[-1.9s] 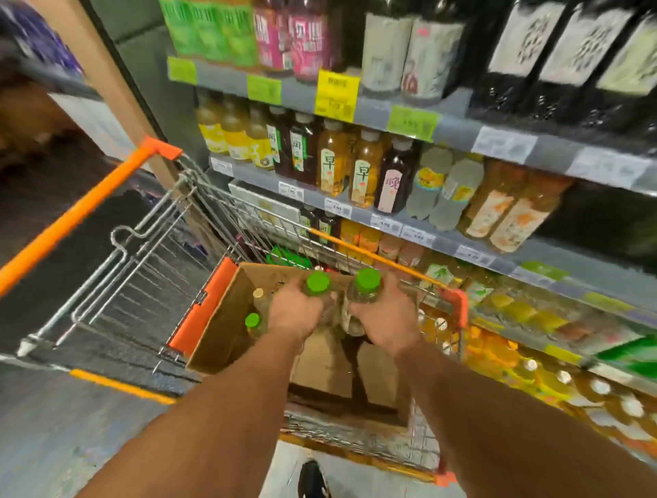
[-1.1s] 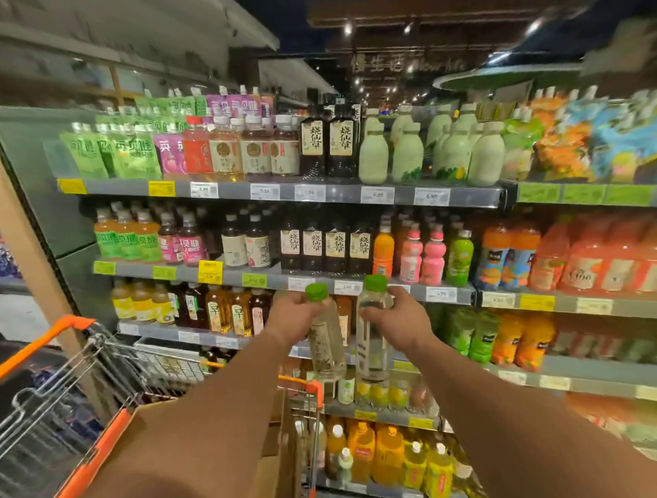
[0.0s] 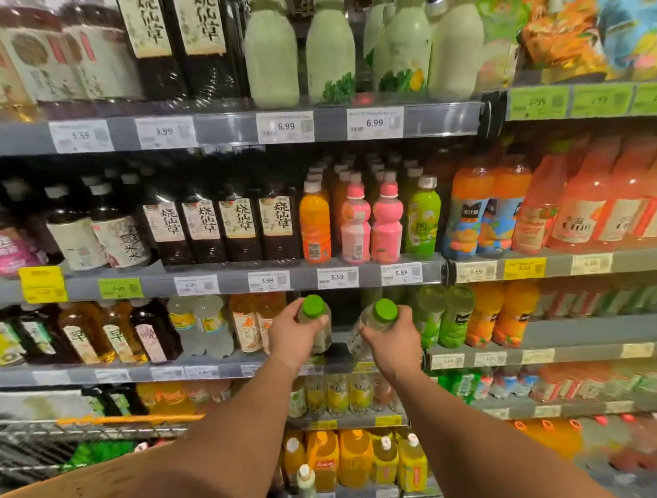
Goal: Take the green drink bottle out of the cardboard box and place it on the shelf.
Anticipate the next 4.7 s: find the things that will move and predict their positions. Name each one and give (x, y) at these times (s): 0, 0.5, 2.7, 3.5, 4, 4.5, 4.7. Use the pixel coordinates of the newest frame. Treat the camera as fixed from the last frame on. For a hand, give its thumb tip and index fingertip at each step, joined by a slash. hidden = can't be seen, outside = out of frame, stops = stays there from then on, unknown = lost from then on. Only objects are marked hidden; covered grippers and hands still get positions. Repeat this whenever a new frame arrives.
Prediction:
green-capped drink bottle: (316, 324) (316, 323) hidden (302, 316) stops
green-capped drink bottle: (371, 329) (349, 320) (341, 312) stops
left hand: (327, 317)/(312, 301) (326, 306)/(310, 308) (325, 306)/(321, 304) outside outside outside outside
right hand: (360, 326)/(386, 317) (335, 312)/(358, 312) (342, 309)/(353, 323) outside/(85, 485) outside outside outside

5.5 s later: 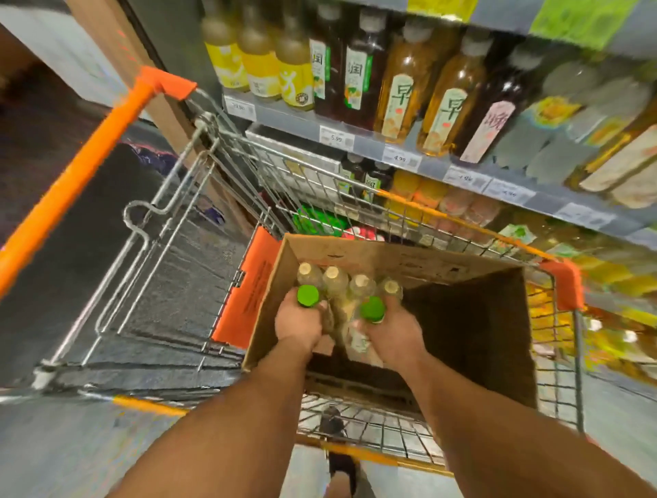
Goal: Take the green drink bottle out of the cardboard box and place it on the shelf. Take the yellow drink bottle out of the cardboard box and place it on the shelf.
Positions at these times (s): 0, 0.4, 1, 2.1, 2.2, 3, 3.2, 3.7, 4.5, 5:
green-capped drink bottle: (313, 310) (406, 341) hidden outside outside outside outside outside outside outside
green-capped drink bottle: (364, 329) (553, 360) hidden outside outside outside outside outside outside outside
left hand: (324, 303)/(313, 294) (450, 318)/(404, 282) unknown
right hand: (357, 317)/(378, 304) (588, 326)/(599, 313) unknown

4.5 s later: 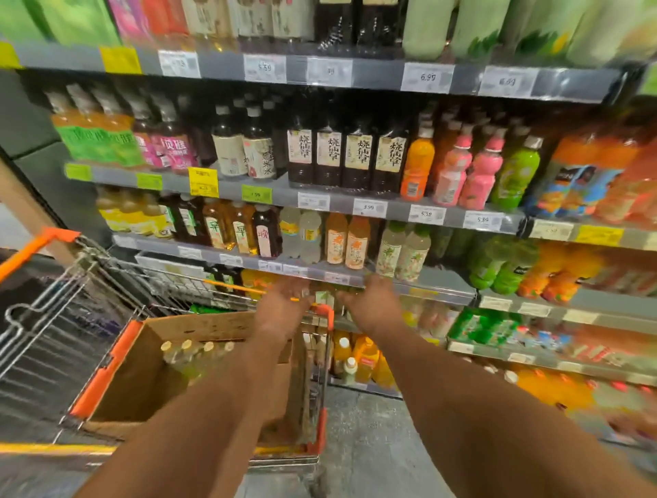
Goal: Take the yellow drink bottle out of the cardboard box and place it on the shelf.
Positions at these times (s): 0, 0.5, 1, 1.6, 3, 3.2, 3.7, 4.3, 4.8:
yellow-capped drink bottle: (207, 357) (207, 357) (207, 357) (211, 352) (216, 328) (224, 317) (278, 327) (320, 400) (471, 414)
yellow-capped drink bottle: (226, 354) (226, 354) (226, 354) (226, 351) (243, 328) (259, 321) (337, 347) (404, 475) (607, 483)
left hand: (311, 295)/(302, 296) (244, 387)/(225, 384) (190, 364)/(175, 365) (209, 351)/(198, 348) (220, 316)/(216, 314) (227, 300)/(220, 293) (280, 281)/(278, 277) (347, 341)/(335, 307) (526, 346)/(499, 317)
right hand: (337, 292)/(364, 281) (259, 382)/(281, 359) (210, 370)/(236, 353) (221, 358)/(233, 349) (241, 316)/(251, 313) (256, 306)/(271, 288) (337, 294)/(356, 271) (419, 377)/(442, 342) (623, 380)/(625, 340)

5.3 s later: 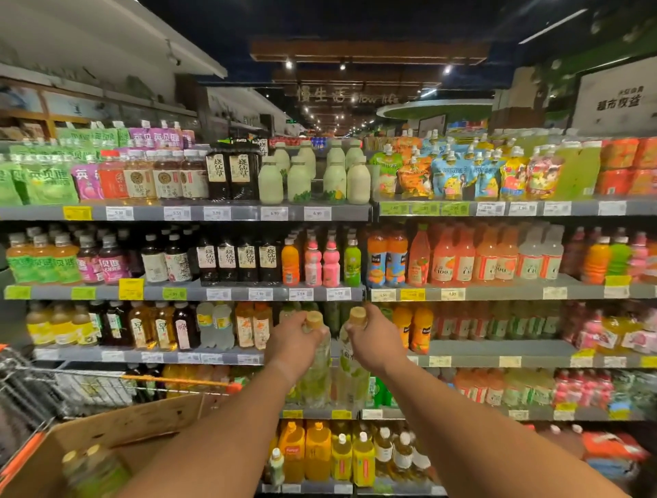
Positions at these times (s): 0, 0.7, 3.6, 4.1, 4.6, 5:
yellow-capped drink bottle: (315, 359) (320, 329) hidden hidden (334, 318) (334, 318)
yellow-capped drink bottle: (355, 357) (353, 330) hidden hidden (350, 318) (350, 318)
left hand: (324, 325)/(318, 318) (327, 307)/(320, 302) unknown

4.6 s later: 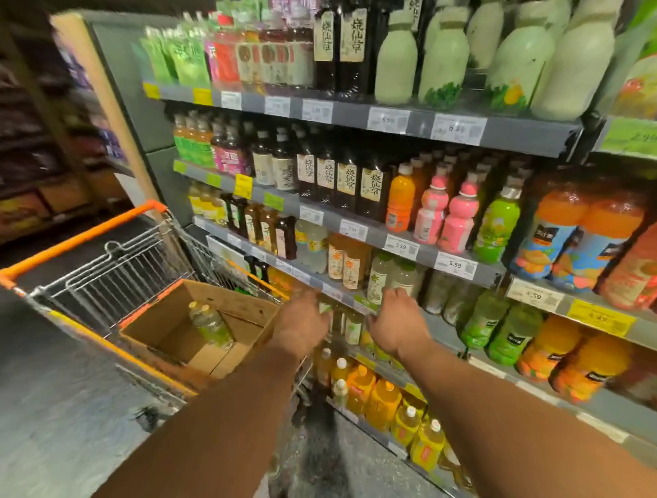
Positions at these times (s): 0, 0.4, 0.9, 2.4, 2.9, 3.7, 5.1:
yellow-capped drink bottle: (200, 318) (200, 318) (200, 318) (193, 316) (173, 299) (246, 296) (419, 302)
yellow-capped drink bottle: (215, 325) (215, 325) (215, 325) (210, 323) (199, 308) (299, 326) (447, 314)
left hand: (329, 309)/(318, 292) (169, 358)/(161, 342) (162, 315)/(149, 305) (196, 314)/(195, 310) (177, 290)/(175, 285) (258, 259)/(261, 256) (428, 292)/(425, 278)
right hand: (369, 313)/(385, 296) (208, 351)/(227, 324) (196, 312)/(209, 302) (202, 319)/(212, 312) (191, 292)/(203, 292) (285, 277)/(315, 276) (451, 298)/(462, 293)

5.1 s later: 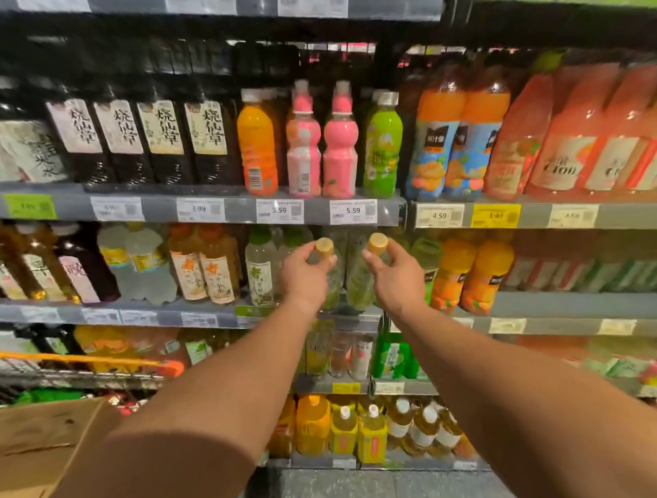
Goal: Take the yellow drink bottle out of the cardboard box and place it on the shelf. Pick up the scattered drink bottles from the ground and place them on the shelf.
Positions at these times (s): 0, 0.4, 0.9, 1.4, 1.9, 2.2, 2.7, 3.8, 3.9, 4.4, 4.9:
left hand: (335, 255)/(323, 240) (344, 235)/(329, 233) (330, 238)/(325, 244) (337, 241)/(329, 249) (329, 281)/(308, 250) (314, 323)/(295, 282) outside/(499, 433) outside outside outside outside
right hand: (367, 248)/(373, 240) (361, 236)/(372, 241) (368, 240)/(371, 248) (361, 240)/(368, 248) (354, 293)/(388, 271) (349, 347)/(397, 324) outside unknown

